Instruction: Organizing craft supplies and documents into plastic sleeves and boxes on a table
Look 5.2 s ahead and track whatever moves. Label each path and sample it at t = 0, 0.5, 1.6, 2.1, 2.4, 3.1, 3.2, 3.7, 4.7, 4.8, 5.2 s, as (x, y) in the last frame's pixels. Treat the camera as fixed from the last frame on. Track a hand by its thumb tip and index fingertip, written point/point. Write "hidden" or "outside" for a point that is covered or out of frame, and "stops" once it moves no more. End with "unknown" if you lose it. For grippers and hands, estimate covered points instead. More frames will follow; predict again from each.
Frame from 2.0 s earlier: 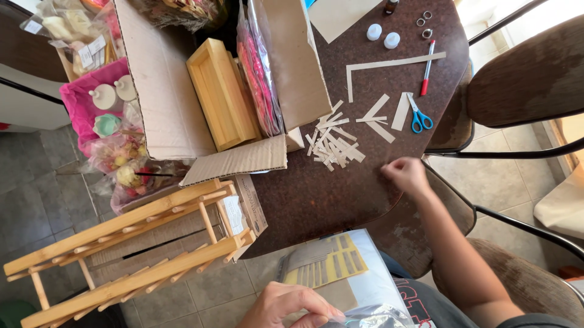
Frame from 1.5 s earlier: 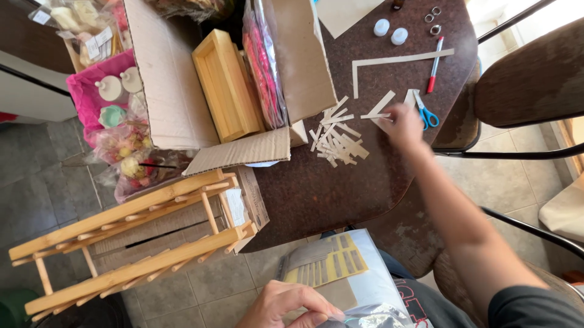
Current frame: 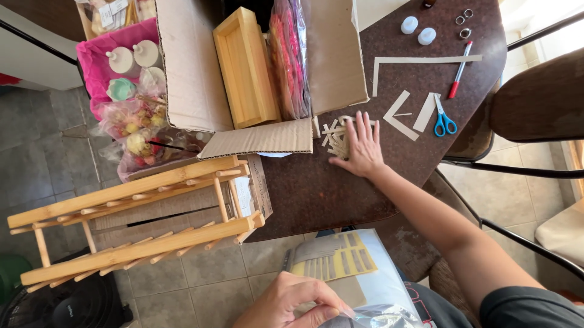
clear plastic sleeve with papers: (351, 278) (341, 280) (339, 287) (339, 281) (337, 279) (339, 286) (341, 291) (335, 318) (329, 326) outside (378, 292)
large bunch of short cardboard strips: (339, 138) (348, 144) (348, 144) (342, 147) (335, 143) (356, 160) (357, 166) (354, 192) (354, 197) (358, 183) (449, 239)
long bent cardboard strip: hidden (353, 120) (410, 58) (442, 72) stops
left hand: (340, 311)/(345, 309) (331, 314)/(335, 313) (331, 323)/(335, 320) (327, 315)/(334, 313) (325, 313)/(331, 311) (327, 318)/(333, 317) (330, 323)/(335, 323) outside outside outside (332, 287)/(342, 283)
right hand: (327, 160)/(348, 117) (360, 119)/(355, 104) (439, 55)/(443, 56) (344, 120)/(339, 106) (329, 160)/(342, 119) (352, 176)/(358, 147) (352, 182)/(358, 152) (352, 234)/(344, 191) (354, 192)/(341, 185) (360, 174)/(345, 168) (405, 145)/(411, 153)

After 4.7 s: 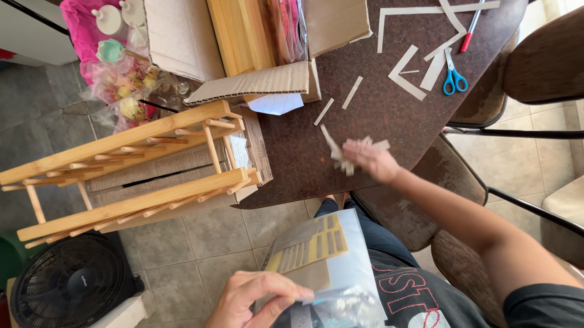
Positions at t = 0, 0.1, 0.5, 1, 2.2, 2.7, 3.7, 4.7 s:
clear plastic sleeve with papers: (327, 269) (329, 276) (377, 232) (356, 202) (346, 218) (366, 257) (370, 224) (372, 181)
large bunch of short cardboard strips: (356, 153) (360, 139) hidden hidden outside hidden (361, 294) (383, 232)
left hand: (294, 298)/(300, 297) (297, 288)/(307, 292) (330, 228)/(340, 225) (314, 208)/(343, 181) (325, 241)/(356, 220) (319, 240)/(363, 206) (340, 251)/(383, 207) (415, 258)/(433, 234)
right hand: (357, 155)/(343, 149) (363, 136)/(347, 130) (411, 84)/(417, 95) (434, 257)/(399, 248) (373, 262)/(362, 255) (390, 253)/(369, 242) (394, 222)/(398, 233) (425, 224)/(421, 224)

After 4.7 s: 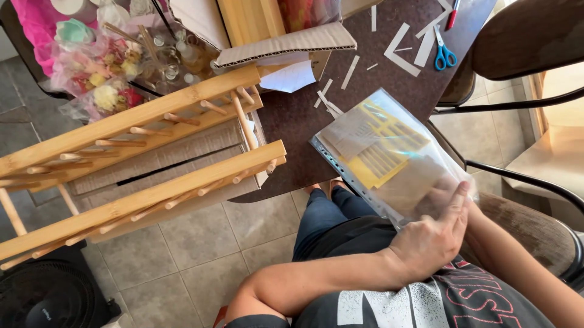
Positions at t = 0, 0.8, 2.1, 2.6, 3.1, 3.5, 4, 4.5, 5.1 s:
clear plastic sleeve with papers: (391, 157) (392, 157) (473, 181) (441, 199) (414, 215) (395, 226) (385, 233) (388, 234) (387, 241)
large bunch of short cardboard strips: (431, 199) (410, 185) hidden hidden hidden hidden hidden hidden hidden
small bunch of short cardboard strips: (327, 102) (327, 102) (327, 102) (334, 100) (319, 109) (344, 108) (346, 109) stops
left hand: (449, 224)/(466, 198) (453, 223)/(466, 195) (379, 258)/(457, 191) unknown
right hand: (447, 192)/(440, 194) (422, 201)/(445, 185) unknown

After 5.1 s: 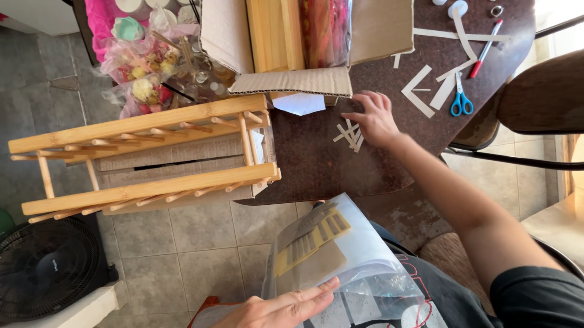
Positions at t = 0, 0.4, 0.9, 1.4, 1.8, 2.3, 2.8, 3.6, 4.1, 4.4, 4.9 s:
clear plastic sleeve with papers: (338, 262) (336, 261) (338, 253) (342, 252) (336, 256) (321, 253) (391, 195) (380, 158) (376, 158) (373, 156) (370, 152)
small bunch of short cardboard strips: (350, 135) (352, 135) (354, 138) (358, 136) (341, 168) (357, 185) (441, 291) (411, 224) (404, 206) (394, 186) (380, 164)
left hand: outside/(333, 295) (293, 325)/(329, 292) (286, 310)/(329, 280) (281, 311)/(333, 275) (281, 321)/(324, 281) outside/(305, 271) (327, 252)/(377, 207) (403, 235)/(442, 207) (407, 227)/(436, 214) (408, 230)/(436, 216) (402, 225)/(429, 208)
right hand: (360, 117)/(344, 115) (368, 122)/(342, 126) (367, 136)/(346, 123) (362, 135)/(359, 123) (347, 195)/(340, 166) (364, 184)/(356, 180) (435, 283)/(427, 273) (437, 236)/(428, 219) (403, 209)/(395, 201) (391, 174)/(383, 174) (380, 157)/(385, 151)

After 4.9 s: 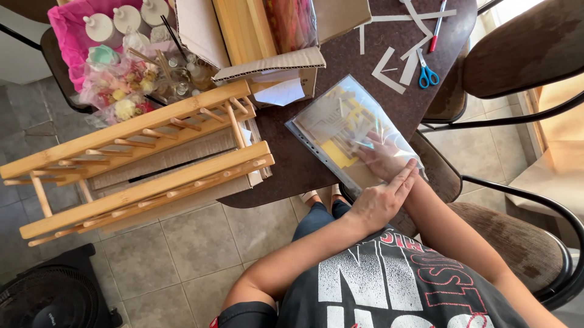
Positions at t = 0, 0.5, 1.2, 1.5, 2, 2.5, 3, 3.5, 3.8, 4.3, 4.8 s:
clear plastic sleeve with papers: (354, 137) (363, 143) (387, 117) (368, 120) (345, 144) (328, 153) stops
left hand: (396, 192)/(417, 170) (391, 188)/(420, 152) (352, 166)/(397, 123) (338, 159)/(344, 117) (330, 207)/(324, 172) (315, 215)/(310, 196) (123, 278)/(121, 269) (4, 174)/(8, 161) outside outside outside
right hand: (363, 137)/(367, 131) (393, 150)/(376, 136) (409, 125)/(420, 80) (401, 114)/(405, 99) (382, 155)/(383, 148) (364, 206)/(358, 205) (219, 216)/(201, 212) (161, 86)/(162, 79) outside outside outside

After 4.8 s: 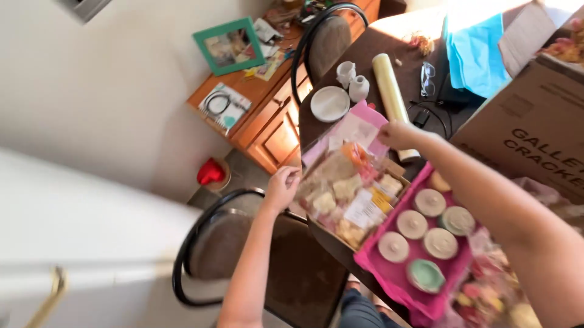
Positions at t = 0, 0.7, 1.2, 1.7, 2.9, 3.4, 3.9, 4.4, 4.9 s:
stack of pink and clear plastic bags: (356, 132) (358, 135) (356, 136) (355, 138) (380, 121) outside outside outside outside
shallow cardboard box of bagged wax pieces: (351, 196) (348, 201) (346, 203) (343, 208) (369, 213) stops
left hand: (299, 181)/(301, 172) (327, 156)/(328, 136) (324, 169)/(320, 158) (329, 166)/(334, 169) (384, 182)/(373, 162) outside outside outside outside
right hand: (380, 143)/(380, 141) (369, 175)/(367, 172) (368, 175)/(360, 169) (365, 175)/(357, 168) (386, 197)/(398, 180) outside outside outside outside

